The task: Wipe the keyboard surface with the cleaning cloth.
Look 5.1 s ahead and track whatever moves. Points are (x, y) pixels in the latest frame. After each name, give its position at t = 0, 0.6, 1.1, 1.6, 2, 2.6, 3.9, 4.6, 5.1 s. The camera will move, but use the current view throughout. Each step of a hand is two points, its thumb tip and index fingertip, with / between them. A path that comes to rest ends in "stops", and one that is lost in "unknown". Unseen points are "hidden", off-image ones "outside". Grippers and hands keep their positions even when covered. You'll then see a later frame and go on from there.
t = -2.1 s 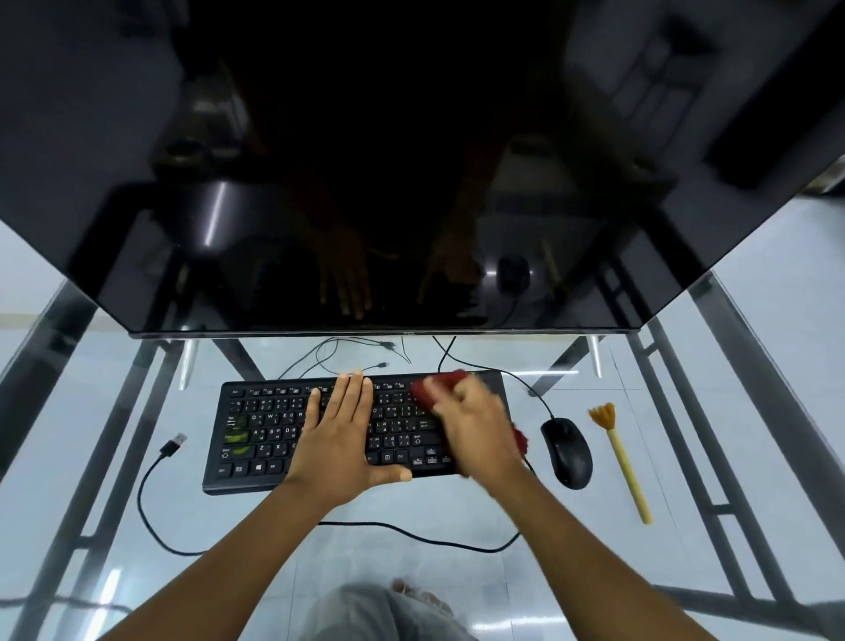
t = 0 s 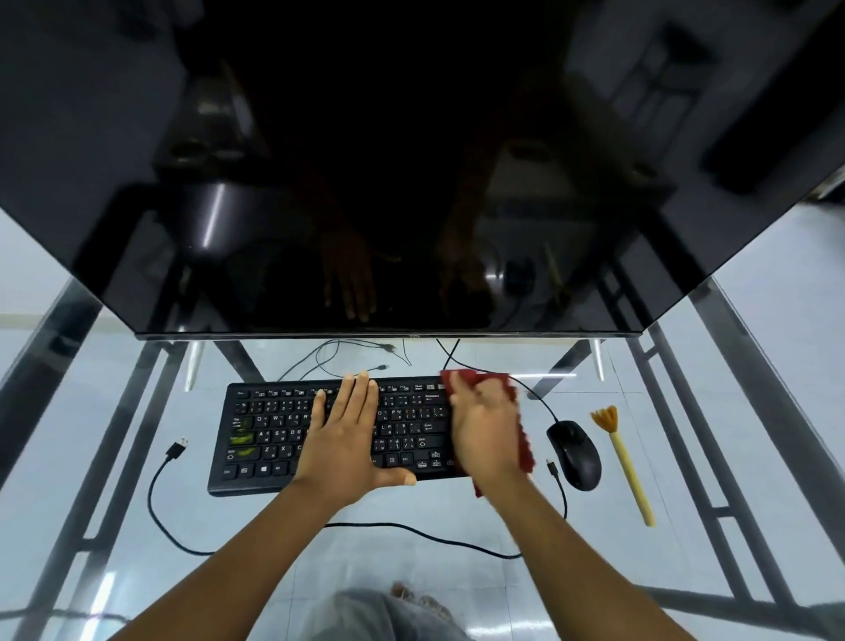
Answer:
red cleaning cloth: hidden (482, 417) (468, 428) (480, 450) (465, 427) (433, 422) (404, 417) (388, 430) (335, 421)
left hand: (420, 473)/(370, 375) (420, 473)/(370, 376) (418, 473)/(369, 375) (420, 474)/(369, 377) (420, 473)/(370, 376) (420, 472)/(370, 376) (312, 479)/(276, 378) (309, 484)/(278, 382) (310, 493)/(283, 404)

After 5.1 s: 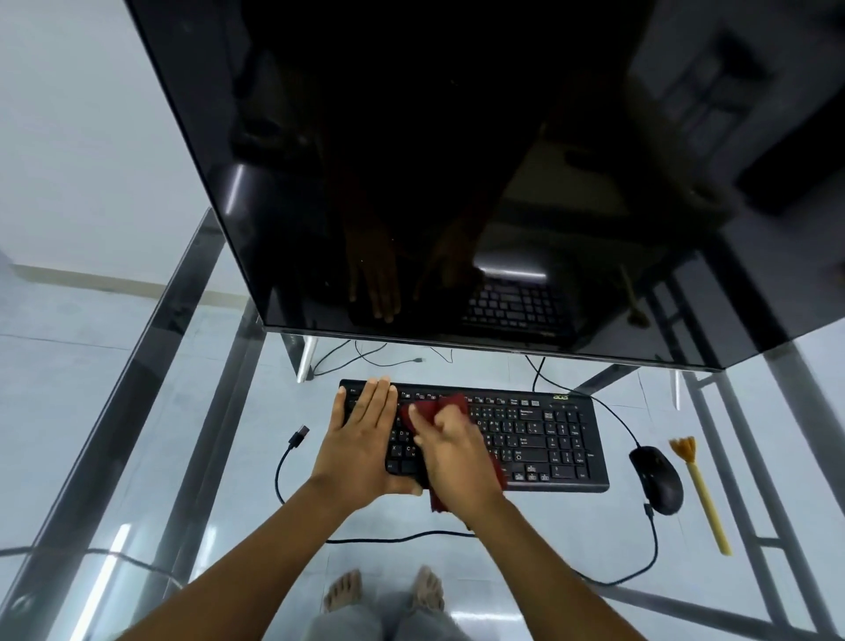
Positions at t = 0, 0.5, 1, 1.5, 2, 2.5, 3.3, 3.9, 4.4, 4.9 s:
red cleaning cloth: (452, 426) (478, 432) (460, 419) (405, 420) (388, 399) (385, 426) (430, 451) (401, 427) (383, 430) (376, 424)
left hand: (425, 490)/(387, 400) (424, 478)/(386, 381) (358, 479)/(345, 373) (357, 477)/(341, 369) stops
right hand: (422, 428)/(403, 426) (470, 377)/(467, 376) (409, 413)/(406, 416) (373, 394)/(392, 401) (344, 408)/(352, 413) (376, 466)/(353, 430) (429, 501)/(402, 473) (375, 440)/(372, 428) (363, 441)/(353, 428) (348, 424)/(372, 418)

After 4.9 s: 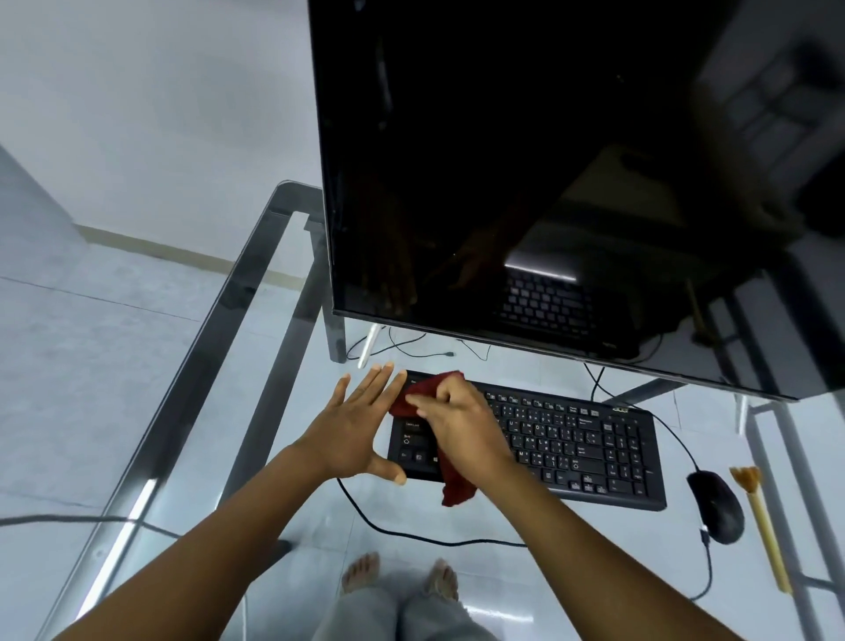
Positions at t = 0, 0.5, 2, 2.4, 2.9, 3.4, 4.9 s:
red cleaning cloth: (438, 423) (437, 411) (436, 439) (445, 427) (519, 436) (550, 439) (636, 466)
left hand: (411, 477)/(401, 367) (412, 476)/(391, 363) (410, 481)/(410, 365) (410, 482)/(408, 365) (430, 450)/(419, 372) (499, 434)/(487, 390) (562, 456)/(548, 409)
right hand: (411, 419)/(433, 416) (401, 421)/(411, 415) (412, 444)/(414, 440) (422, 398)/(435, 397) (503, 392)/(513, 395) (504, 429)/(518, 427) (610, 429)/(610, 407)

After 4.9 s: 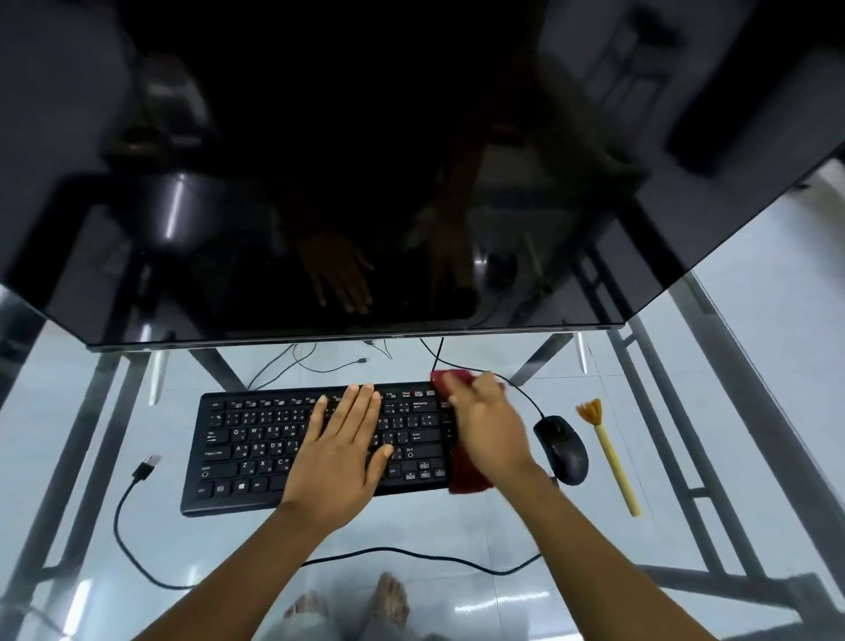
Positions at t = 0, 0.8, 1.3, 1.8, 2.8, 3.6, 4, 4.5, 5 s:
red cleaning cloth: (465, 431) (490, 442) (461, 471) (491, 448) (475, 424) (378, 459) (317, 472) (339, 446) (341, 438)
left hand: (385, 443)/(372, 396) (385, 443)/(371, 396) (384, 445)/(371, 397) (384, 444)/(370, 397) (386, 444)/(370, 398) (296, 477)/(254, 388) (255, 501)/(222, 394) (235, 505)/(199, 394) (220, 510)/(194, 399)
right hand: (429, 400)/(437, 377) (458, 422)/(489, 430) (438, 484)/(422, 479) (497, 412)/(489, 398) (446, 391)/(442, 381) (336, 468)/(369, 485) (262, 491)/(312, 504) (297, 464)/(331, 459) (319, 398)/(336, 405)

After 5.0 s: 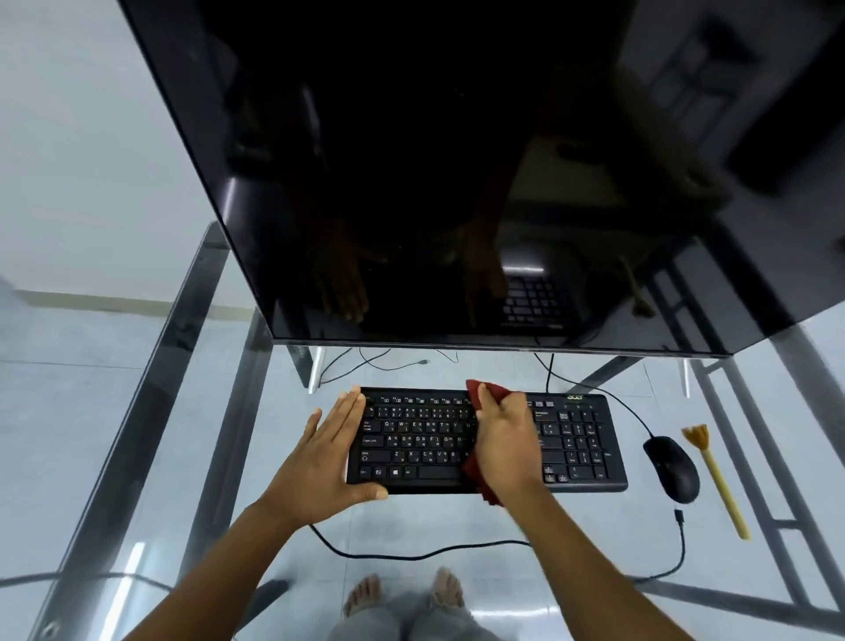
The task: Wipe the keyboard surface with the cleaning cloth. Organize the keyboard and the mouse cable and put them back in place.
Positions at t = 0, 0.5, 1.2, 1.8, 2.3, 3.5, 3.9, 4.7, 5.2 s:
red cleaning cloth: (486, 439) (442, 414) (395, 439) (449, 453) (411, 459) (408, 462) (429, 467) (793, 463) (769, 476)
left hand: (392, 491)/(361, 392) (392, 495)/(355, 385) (388, 494)/(358, 393) (390, 494)/(361, 392) (387, 503)/(361, 392) (370, 448)/(355, 383) (392, 439)/(386, 427) (790, 432)/(794, 429) (768, 439)/(772, 432)
right hand: (467, 401)/(479, 409) (400, 413)/(409, 418) (376, 475)/(347, 445) (440, 506)/(410, 473) (394, 512)/(368, 489) (406, 417)/(401, 387) (424, 431)/(429, 418) outside (809, 445)/(802, 436)

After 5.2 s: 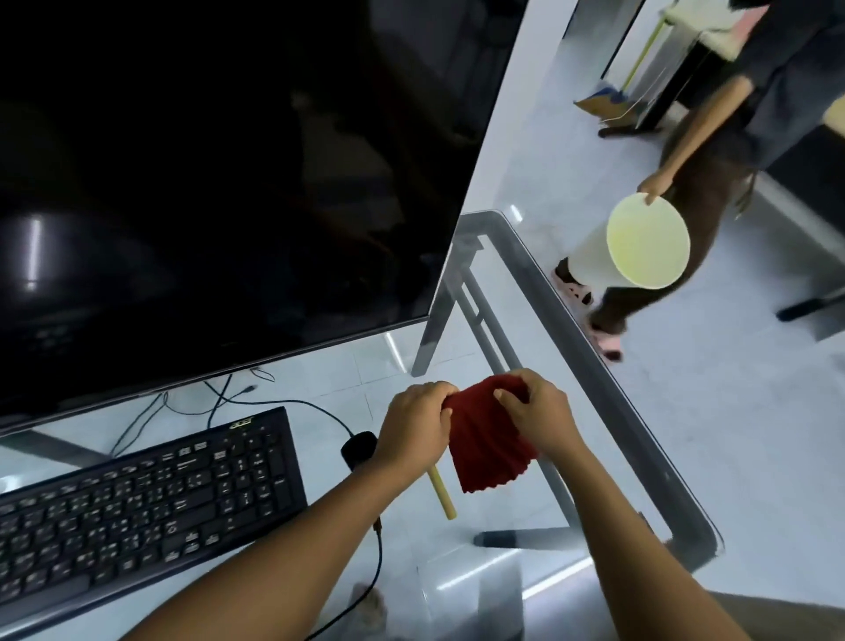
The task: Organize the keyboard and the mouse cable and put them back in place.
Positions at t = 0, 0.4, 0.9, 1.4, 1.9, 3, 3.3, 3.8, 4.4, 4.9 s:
red cleaning cloth: (488, 431) (465, 436) (480, 429) stops
black keyboard: (139, 515) (139, 515) (139, 515) (103, 531) (52, 483) (2, 474) stops
black wired mouse: (363, 456) (363, 456) (363, 456) (363, 456) (363, 456) (363, 456) (330, 429) (345, 371) stops
left hand: (451, 403)/(457, 392) (399, 411)/(400, 368) (140, 495)/(113, 438) outside outside outside (96, 521)/(88, 473) (131, 499)/(119, 451) (125, 501)/(117, 451) (64, 510)/(58, 457)
right hand: (501, 391)/(499, 381) (463, 394)/(460, 369) (213, 475)/(215, 425) (228, 545)/(268, 448) (196, 492)/(248, 416) (247, 434)/(273, 391) (323, 456)/(329, 412) (339, 380)/(354, 351) (342, 373)/(356, 345) (338, 386)/(355, 357)

